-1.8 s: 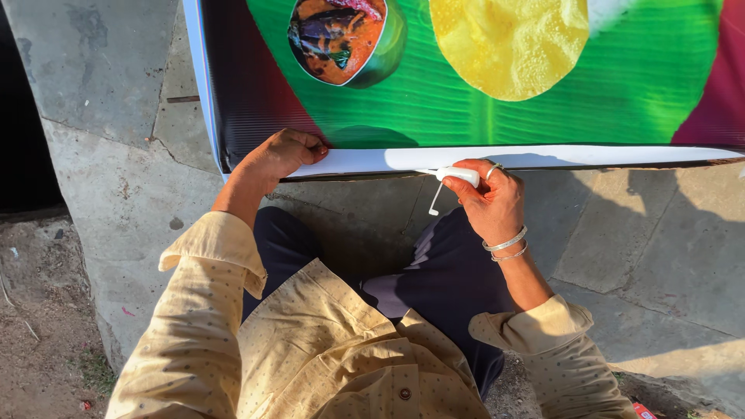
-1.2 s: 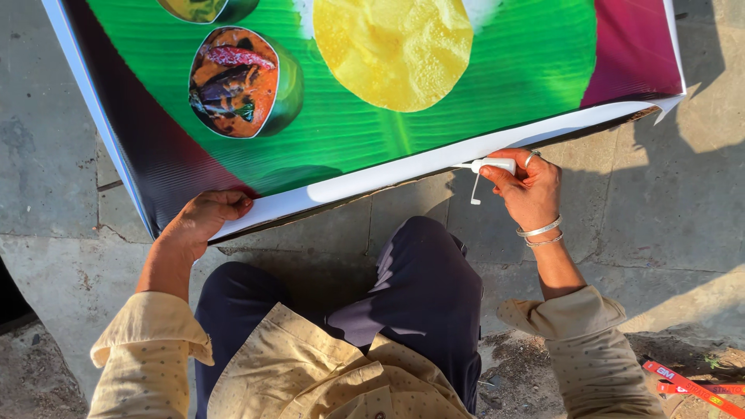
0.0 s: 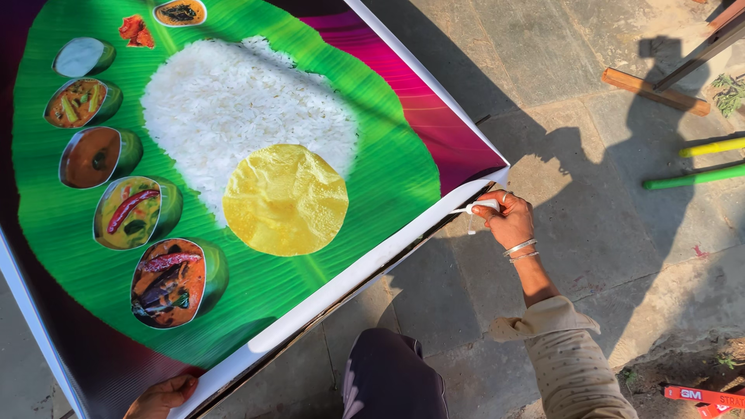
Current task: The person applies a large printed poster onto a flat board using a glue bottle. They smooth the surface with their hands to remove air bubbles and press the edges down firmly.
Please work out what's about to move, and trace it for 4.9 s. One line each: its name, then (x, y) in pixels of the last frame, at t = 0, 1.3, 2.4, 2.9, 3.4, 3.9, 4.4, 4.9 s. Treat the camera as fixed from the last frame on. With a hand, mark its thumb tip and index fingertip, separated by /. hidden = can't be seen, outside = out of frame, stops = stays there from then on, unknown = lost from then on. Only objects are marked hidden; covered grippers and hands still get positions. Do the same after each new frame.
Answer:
large printed food poster: (233, 175) (242, 192) (264, 206) (273, 220) (272, 231) (270, 234) (266, 233) (268, 227)
small white glue bottle: (483, 207) (464, 313) hidden hidden hidden hidden hidden hidden
left hand: (210, 381)/(226, 359) (250, 387)/(226, 370) (270, 349)/(271, 346) (285, 357)/(284, 353) (286, 365)/(310, 339) (293, 360)/(327, 328) (293, 359)/(325, 328) (291, 363)/(321, 331)
right hand: (471, 204)/(476, 195) (475, 315)/(476, 304) (356, 290)/(345, 279) (365, 296)/(358, 292) (364, 298)/(368, 304) (364, 303)/(366, 309) (385, 301)/(385, 296) (473, 226)/(459, 223)

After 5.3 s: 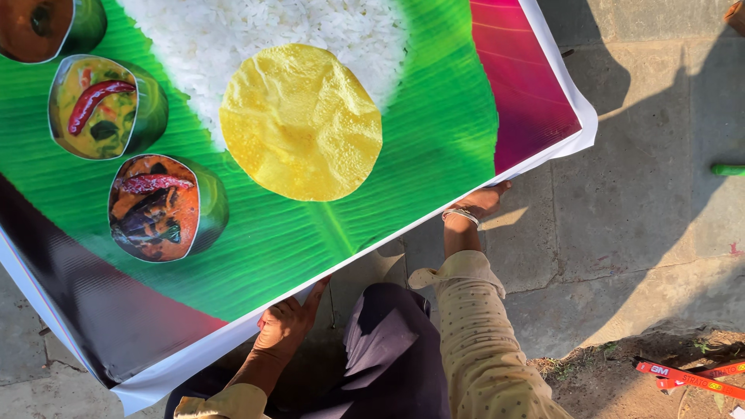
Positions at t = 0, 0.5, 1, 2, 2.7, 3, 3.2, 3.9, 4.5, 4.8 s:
large printed food poster: (274, 140) (276, 147) (272, 142) (280, 146) (277, 150) (277, 157) (280, 162) (283, 173) (293, 175) (307, 179)
left hand: (295, 299)/(327, 270) (289, 297)/(327, 265) (292, 296)/(326, 268) (292, 297)/(323, 269) (292, 297)/(322, 269) (293, 297)/(323, 270) (296, 295)/(324, 268) (311, 290)/(336, 264) (319, 284)/(334, 260) (318, 287)/(314, 289)
right hand: (510, 183)/(494, 181) (512, 177)/(496, 182) (521, 168)/(532, 185) (513, 118)/(562, 122) (512, 95)/(569, 74) (511, 97)/(561, 66) (476, 118)/(515, 72) (383, 186)/(396, 134) (288, 242)/(294, 186) (251, 265)/(251, 212)

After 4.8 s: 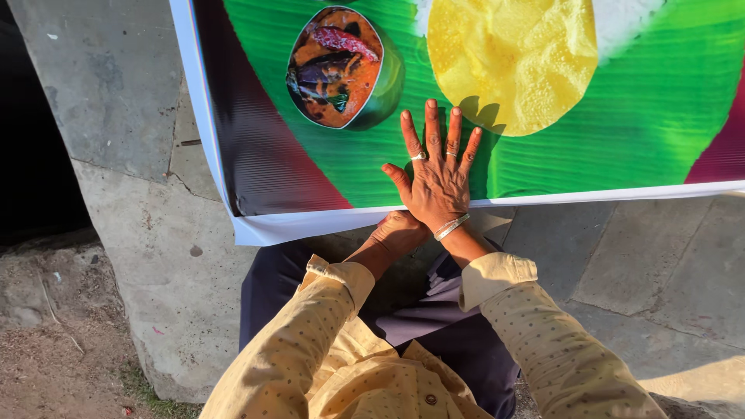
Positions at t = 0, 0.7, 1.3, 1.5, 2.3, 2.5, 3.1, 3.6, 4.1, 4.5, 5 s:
large printed food poster: (466, 105) (443, 103) (443, 100) (442, 98) (433, 102) (432, 102) (435, 100) (468, 65) (456, 69) (437, 86) (459, 95)
left hand: (412, 216)/(407, 215) (329, 230)/(327, 229) (343, 221)/(341, 224) (344, 220)/(342, 223) (329, 242)/(320, 238) (328, 175)/(313, 157) (314, 162)/(281, 131) (326, 172)/(295, 132) (329, 171)/(299, 130) (321, 171)/(289, 137) (317, 168)/(296, 139)
right hand: (384, 166)/(407, 113) (391, 164)/(412, 112) (360, 206)/(360, 139) (330, 198)/(327, 145) (353, 202)/(305, 180) (342, 211)/(324, 170) (331, 214)/(318, 164) (343, 194)/(323, 159) (329, 215)/(325, 158) (330, 212)/(327, 157) (332, 207)/(326, 158)

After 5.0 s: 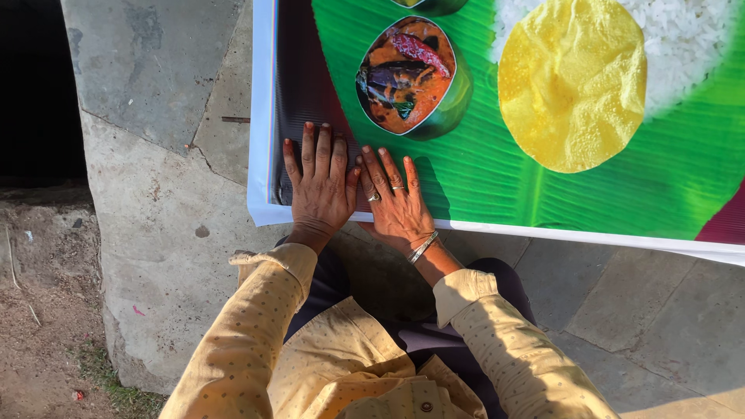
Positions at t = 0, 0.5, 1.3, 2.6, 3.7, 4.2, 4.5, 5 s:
large printed food poster: (506, 122) (475, 114) (504, 123) (493, 119) (502, 130) (512, 121) (514, 121) (502, 118)
left hand: (354, 166)/(338, 134) (355, 164)/(330, 127) (361, 179)/(348, 138) (342, 175)/(329, 145) (344, 170)/(321, 129) (455, 215)/(467, 177) (520, 229)/(542, 193) (521, 235)/(535, 197)
right hand: (355, 208)/(361, 158) (356, 217)/(361, 159) (341, 221)/(360, 156) (621, 184)/(678, 174) (570, 195)/(619, 163) (597, 198)/(641, 178) (598, 202)/(635, 181) (636, 183)/(691, 190)

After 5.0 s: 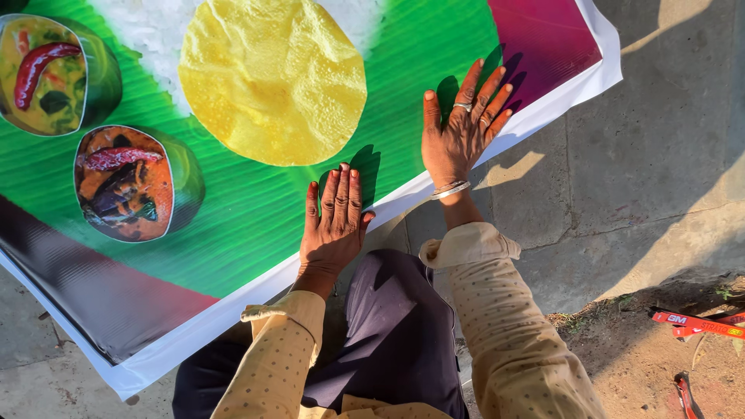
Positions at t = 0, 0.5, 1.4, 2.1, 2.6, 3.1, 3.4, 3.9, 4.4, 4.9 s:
large printed food poster: (262, 134) (269, 128) (265, 146) (277, 150) (274, 129) (273, 72) (243, 54) (246, 66) (232, 50) (243, 120)
left hand: (372, 211)/(352, 173) (371, 220)/(352, 184) (382, 212)/(358, 174) (283, 253)/(248, 224) (177, 310)/(125, 296) (183, 301)/(129, 284) (161, 301)/(108, 290) (112, 283)/(57, 278) (146, 298)/(93, 294) (158, 309)/(105, 307)
right hand: (430, 94)/(482, 64) (523, 38)/(578, 3) (372, 142)/(399, 80) (348, 151)/(373, 90) (350, 147)/(376, 87) (320, 154)/(347, 97) (257, 197)/(272, 138) (263, 198)/(281, 144) (285, 216)/(298, 165) (307, 221)/(317, 179)

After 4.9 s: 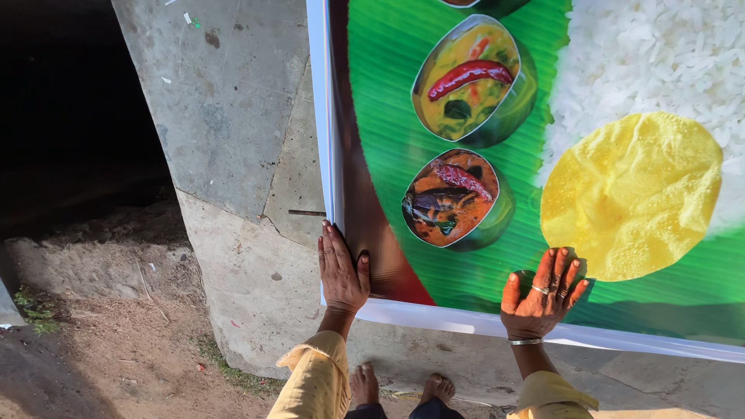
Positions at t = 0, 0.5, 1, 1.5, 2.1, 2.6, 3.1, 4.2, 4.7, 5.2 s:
large printed food poster: (541, 169) (518, 179) (497, 176) (472, 124) (490, 92) (541, 65) (545, 42) (486, 67) (475, 81) (468, 86)
left hand: (363, 254)/(330, 227) (370, 263)/(333, 233) (282, 98)/(257, 66) outside outside outside (342, 47)/(354, 41) (323, 41)/(340, 51) (347, 10)/(339, 28) outside
right hand: (516, 273)/(551, 251) (533, 282)/(552, 259) (530, 279)/(545, 258) (529, 300)/(547, 278) (519, 306)/(546, 287) (497, 284)/(543, 302) (422, 314)/(420, 318) (410, 237)/(439, 260) (341, 141)/(355, 124) (352, 136)/(351, 132)

